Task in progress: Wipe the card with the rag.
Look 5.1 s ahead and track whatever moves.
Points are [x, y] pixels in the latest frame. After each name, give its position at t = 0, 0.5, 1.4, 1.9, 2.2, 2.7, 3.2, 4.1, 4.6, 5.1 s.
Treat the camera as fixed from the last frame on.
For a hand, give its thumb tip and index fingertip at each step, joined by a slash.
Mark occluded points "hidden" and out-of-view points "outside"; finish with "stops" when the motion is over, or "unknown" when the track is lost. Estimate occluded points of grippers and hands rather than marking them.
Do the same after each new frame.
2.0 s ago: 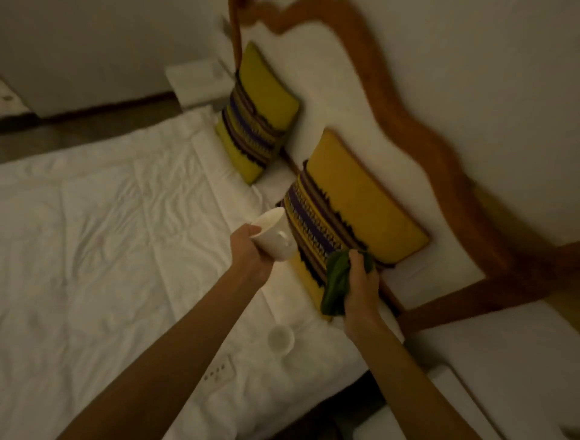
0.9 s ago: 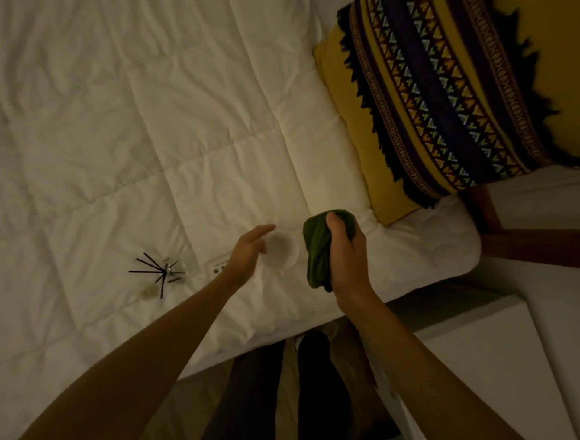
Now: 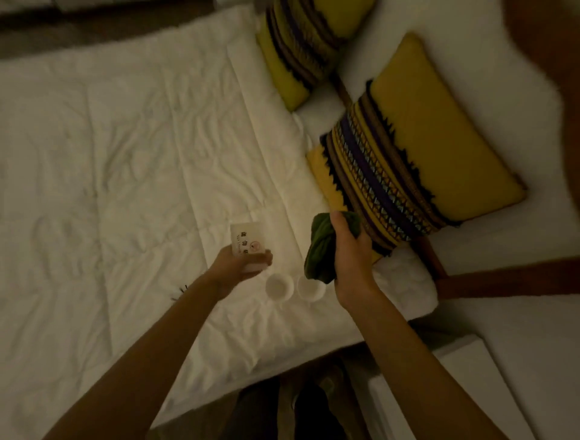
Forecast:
green rag: [324, 247] outside hidden hidden hidden hidden hidden hidden hidden hidden
white no-smoking card: [247, 245] outside hidden hidden hidden hidden hidden hidden hidden hidden
left hand: [270, 258]/[262, 247] outside unknown

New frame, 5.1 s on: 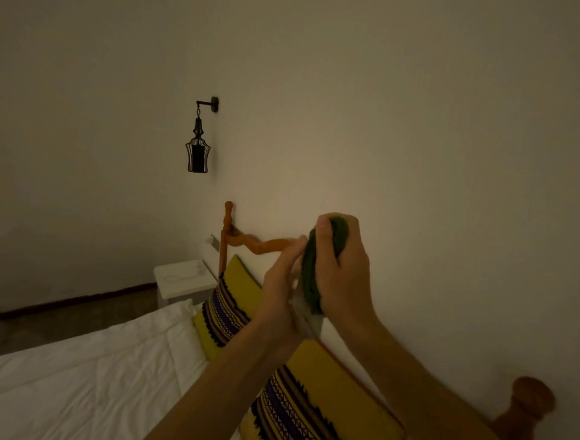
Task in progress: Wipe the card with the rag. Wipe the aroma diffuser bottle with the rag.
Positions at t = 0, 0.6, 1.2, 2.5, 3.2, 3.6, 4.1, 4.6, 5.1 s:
green rag: [317, 263] [308, 284] [322, 288] [332, 285] [307, 286] [279, 420] outside outside outside
white no-smoking card: [305, 304] [301, 287] [297, 273] [297, 306] [275, 404] outside outside outside outside
left hand: [311, 242]/[337, 249] [311, 239]/[339, 249] [290, 239]/[300, 246] [309, 285]/[317, 288] [291, 388]/[293, 381] outside outside outside outside
right hand: [325, 219]/[322, 221] [307, 234]/[308, 233] [327, 250]/[328, 247] [350, 241]/[334, 246] [318, 252]/[308, 257] [274, 378]/[271, 385] outside outside outside

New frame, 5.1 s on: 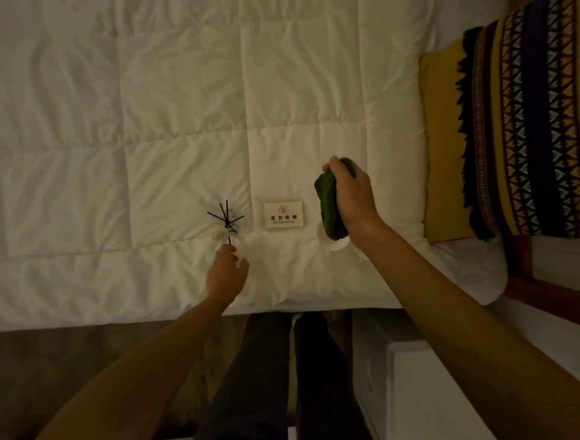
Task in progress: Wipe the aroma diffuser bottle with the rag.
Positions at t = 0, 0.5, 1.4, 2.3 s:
green rag: [331, 200] [311, 206] hidden hidden
left hand: [245, 259]/[234, 251] [236, 218]/[221, 214] unknown
right hand: [333, 159]/[321, 174] [309, 170]/[302, 187] unknown

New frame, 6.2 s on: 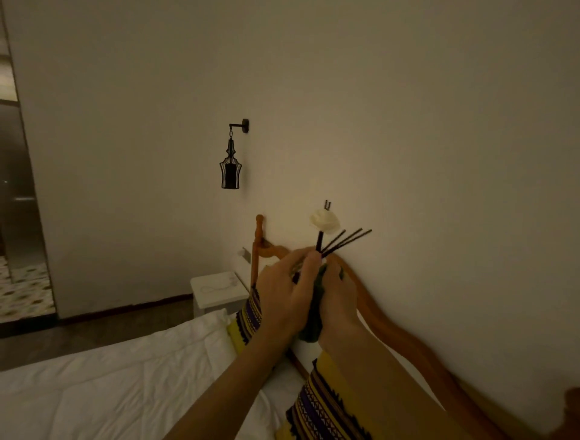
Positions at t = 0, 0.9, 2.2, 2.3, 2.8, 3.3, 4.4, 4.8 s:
green rag: [314, 307] [293, 310] [299, 258] [300, 258] [296, 270] [312, 283] outside outside
glass aroma diffuser with reeds and flower: [310, 275] [290, 260] [290, 211] [292, 210] [290, 224] [278, 267] outside outside
left hand: [314, 252]/[323, 263] [289, 231]/[297, 238] [283, 172]/[302, 192] [285, 174]/[300, 191] [284, 192]/[294, 207] [267, 229]/[287, 249] outside outside
right hand: [323, 261]/[312, 266] [296, 288]/[311, 277] [296, 242]/[321, 231] [297, 242]/[319, 231] [299, 246]/[315, 238] [317, 259]/[331, 255] outside outside

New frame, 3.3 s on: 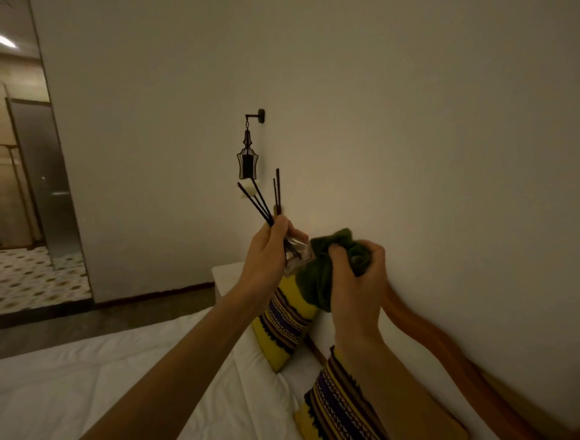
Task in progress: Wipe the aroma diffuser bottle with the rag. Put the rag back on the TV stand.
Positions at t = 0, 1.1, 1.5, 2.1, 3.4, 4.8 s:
green rag: [326, 269] outside outside outside hidden hidden
glass aroma diffuser with reeds and flower: [293, 252] outside outside outside hidden hidden
left hand: [281, 215]/[301, 235] outside outside outside unknown
right hand: [332, 245]/[345, 240] outside outside outside unknown

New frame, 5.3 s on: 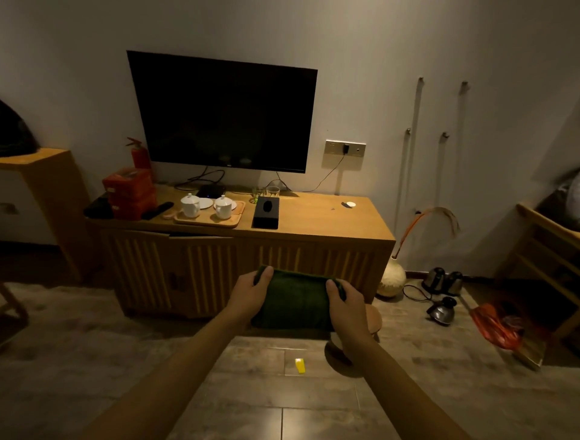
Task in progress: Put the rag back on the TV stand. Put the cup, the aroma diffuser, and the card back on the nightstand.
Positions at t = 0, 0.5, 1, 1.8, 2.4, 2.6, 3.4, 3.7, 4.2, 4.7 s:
green rag: [295, 300] [313, 214] [314, 202] [313, 215] [314, 218] [314, 218] hidden hidden hidden hidden
left hand: [270, 267]/[277, 281] [297, 216]/[297, 224] [303, 202]/[299, 206] [300, 218]/[296, 219] [273, 192]/[264, 182] [243, 186]/[229, 177] [104, 360]/[17, 393] unknown
right hand: [330, 279]/[323, 281] [332, 214]/[328, 215] [330, 210]/[331, 212] [328, 221]/[329, 221] [290, 186]/[289, 181] [265, 181]/[260, 173] [135, 290]/[92, 276] outside unknown

